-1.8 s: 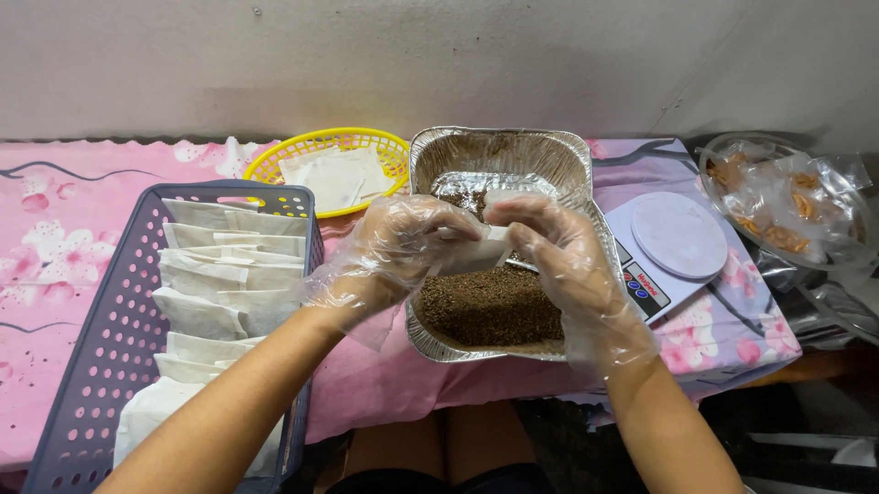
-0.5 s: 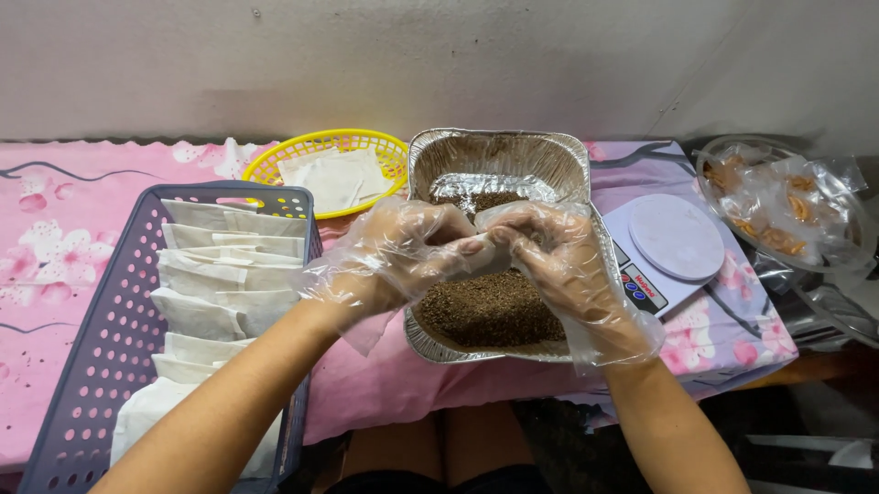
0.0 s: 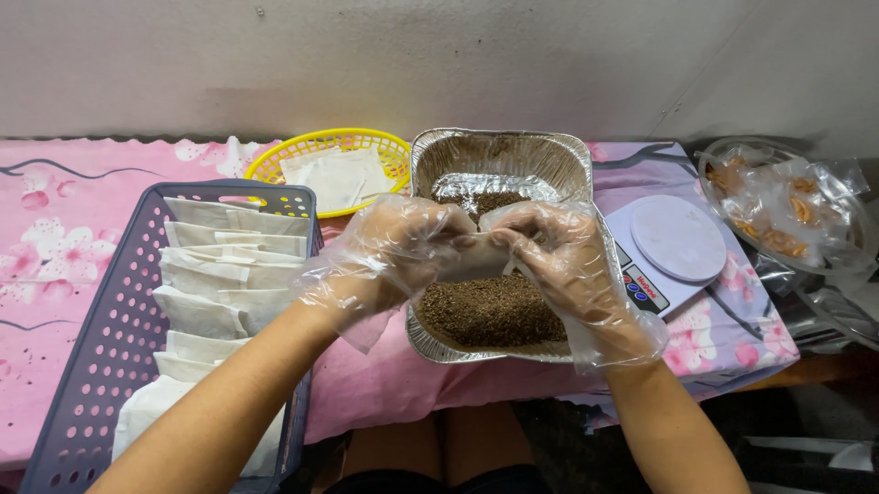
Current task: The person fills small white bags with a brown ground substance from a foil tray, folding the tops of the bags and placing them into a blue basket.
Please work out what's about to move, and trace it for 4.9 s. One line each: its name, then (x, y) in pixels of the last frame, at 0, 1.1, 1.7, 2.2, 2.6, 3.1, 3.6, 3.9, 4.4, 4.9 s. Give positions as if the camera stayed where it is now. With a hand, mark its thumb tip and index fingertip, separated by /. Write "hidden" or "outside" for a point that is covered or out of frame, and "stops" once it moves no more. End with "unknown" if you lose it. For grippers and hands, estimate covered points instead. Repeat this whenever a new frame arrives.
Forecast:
small white bag: (478, 257) (477, 259) (483, 257) (478, 274) (478, 261) (502, 244) (485, 235) (433, 251) (266, 295) (178, 322)
left hand: (448, 254)/(468, 242) (460, 250)/(463, 239) (448, 252)/(458, 244) (447, 258)/(465, 253) (443, 234)/(456, 227) (444, 196)/(438, 200) (471, 240)/(469, 264) (428, 245)/(426, 257) (256, 224)/(265, 217) (188, 301)/(186, 316)
right hand: (492, 228)/(492, 228) (500, 231)/(499, 222) (516, 241)/(513, 242) (484, 255)/(481, 253) (509, 248)/(505, 243) (518, 237)/(512, 244) (465, 268)/(462, 270) (401, 304)/(407, 288) (270, 293)/(256, 234) (196, 296)/(205, 297)

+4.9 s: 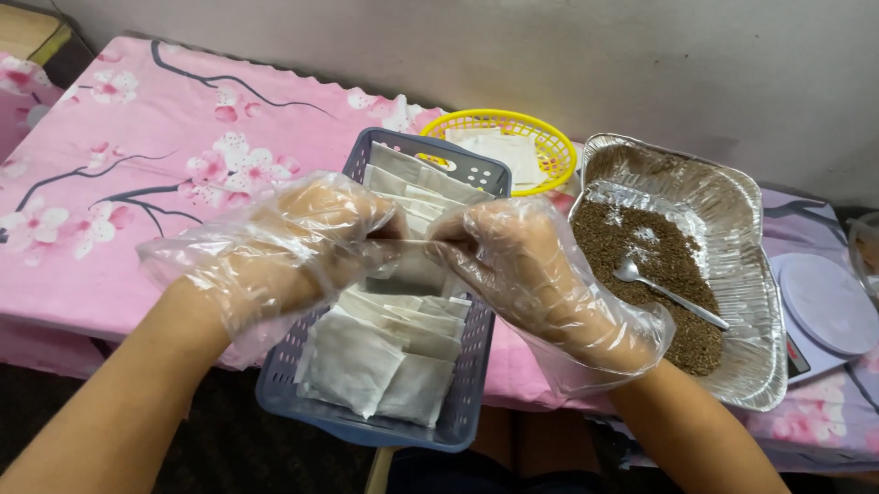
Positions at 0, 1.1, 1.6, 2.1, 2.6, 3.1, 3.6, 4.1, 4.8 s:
small white bag: (415, 266) (380, 268) (384, 274) stops
small white bag: hidden hidden hidden (494, 156) (516, 144) (619, 244) (665, 287) (652, 284) (637, 291)
left hand: (404, 247)/(391, 260) (402, 247)/(385, 241) (470, 195)/(453, 185) (509, 124)/(500, 121) (509, 119)/(502, 114) (598, 220)/(593, 219) (630, 268)/(621, 276) (630, 263)/(623, 274) (653, 267)/(638, 277)
right hand: (432, 246)/(436, 248) (399, 260)/(419, 257) (498, 183)/(492, 186) (499, 182)/(502, 155) (528, 149)/(529, 155) (634, 243)/(625, 254) (671, 265)/(663, 279) (708, 265)/(736, 239) (660, 280)/(649, 273)

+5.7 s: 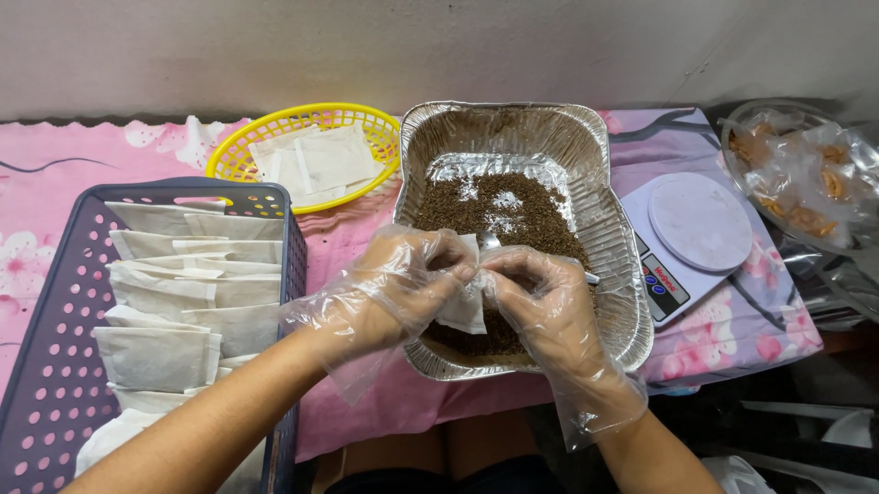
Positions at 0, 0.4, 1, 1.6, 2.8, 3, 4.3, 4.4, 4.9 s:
left hand: (469, 258)/(465, 269) (465, 259)/(463, 269) (466, 269)/(470, 265) (473, 267)/(472, 270) (472, 266)/(472, 272) (471, 266)/(473, 271) (472, 258)/(468, 277) (472, 257)/(468, 277) (485, 276)/(476, 295)
right hand: (482, 273)/(480, 265) (496, 270)/(492, 264) (485, 274)/(481, 270) (488, 280)/(481, 281) (490, 283)/(481, 284) (489, 283)/(482, 284) (502, 276)/(501, 283) (498, 275)/(497, 282) (481, 311)/(476, 283)

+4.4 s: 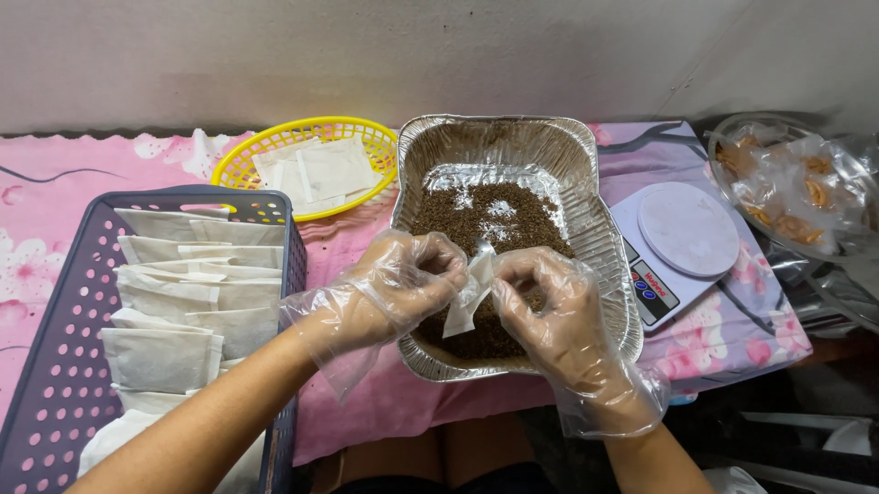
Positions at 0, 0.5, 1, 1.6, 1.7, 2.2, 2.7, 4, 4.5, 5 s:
small white bag: (468, 292) (459, 302) (450, 303) (453, 304) (458, 301) (478, 280) (483, 265) (452, 238) (449, 235) (452, 244)
metal spoon: (487, 254) (487, 254) (487, 254) (487, 254) hidden hidden hidden (510, 262) (532, 249) (524, 279)
left hand: (465, 262)/(462, 281) (478, 280)/(469, 298) (458, 265)/(459, 282) (461, 260)/(460, 270) (461, 255)/(461, 265) (453, 247)/(460, 252) (446, 243)/(449, 233) (447, 280)/(448, 204) (447, 279)/(445, 203) (445, 286)/(446, 215)
right hand: (489, 278)/(489, 285) (473, 312)/(468, 284) (471, 310)/(471, 301) (466, 312)/(468, 303) (466, 312)/(468, 304) (494, 257)/(493, 252) (485, 257)/(469, 267) (523, 259)/(521, 250) (600, 238)/(579, 247) (557, 283)/(533, 259)

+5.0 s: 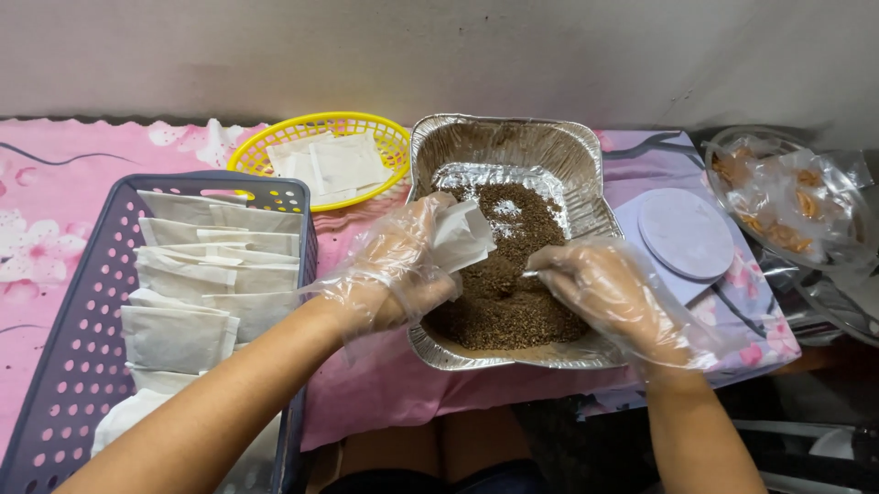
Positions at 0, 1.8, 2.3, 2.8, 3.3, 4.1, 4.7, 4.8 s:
small white bag: (461, 237) (473, 238) (472, 231) (471, 235) (471, 225) (484, 220) (499, 226) (496, 224)
metal spoon: (532, 273) (518, 228) (567, 214) (549, 242) (524, 283) stops
left hand: (454, 278)/(457, 210) (471, 294)/(473, 228) (468, 280)/(477, 218) (459, 244)/(478, 211) (460, 235)/(479, 208) (458, 209)/(465, 214) (471, 229)/(476, 232) (470, 228)/(472, 229)
right hand: (563, 277)/(541, 254) (541, 219)/(538, 218) (597, 217)/(589, 210) (500, 258)/(489, 218) (496, 212)/(486, 206) (500, 222)/(495, 216) (524, 229)/(493, 222) (518, 233)/(494, 222)

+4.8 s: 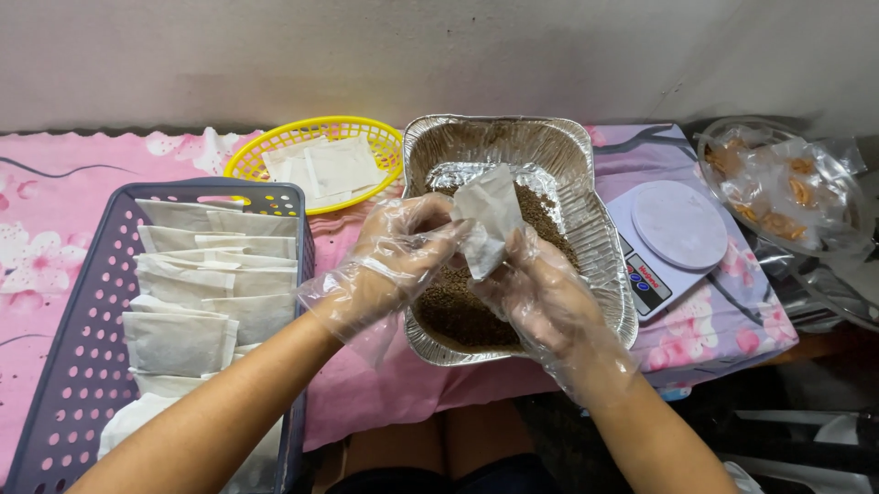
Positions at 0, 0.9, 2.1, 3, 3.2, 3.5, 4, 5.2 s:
small white bag: (488, 221) (484, 251) (491, 238) (492, 234) (486, 232) (485, 232) (483, 232) (487, 244)
left hand: (462, 225)/(464, 226) (460, 239)/(450, 234) (462, 242)/(456, 247) (456, 225)/(465, 215) (448, 220)/(456, 213) (453, 218)/(458, 214) (445, 214)/(449, 212) (470, 233)/(467, 213)
right hand: (510, 229)/(487, 219) (499, 243)/(476, 222) (507, 237)/(504, 221) (526, 234)/(530, 229) (518, 230)/(514, 227) (520, 221)/(518, 214) (531, 230)/(543, 221) (522, 241)/(523, 224)

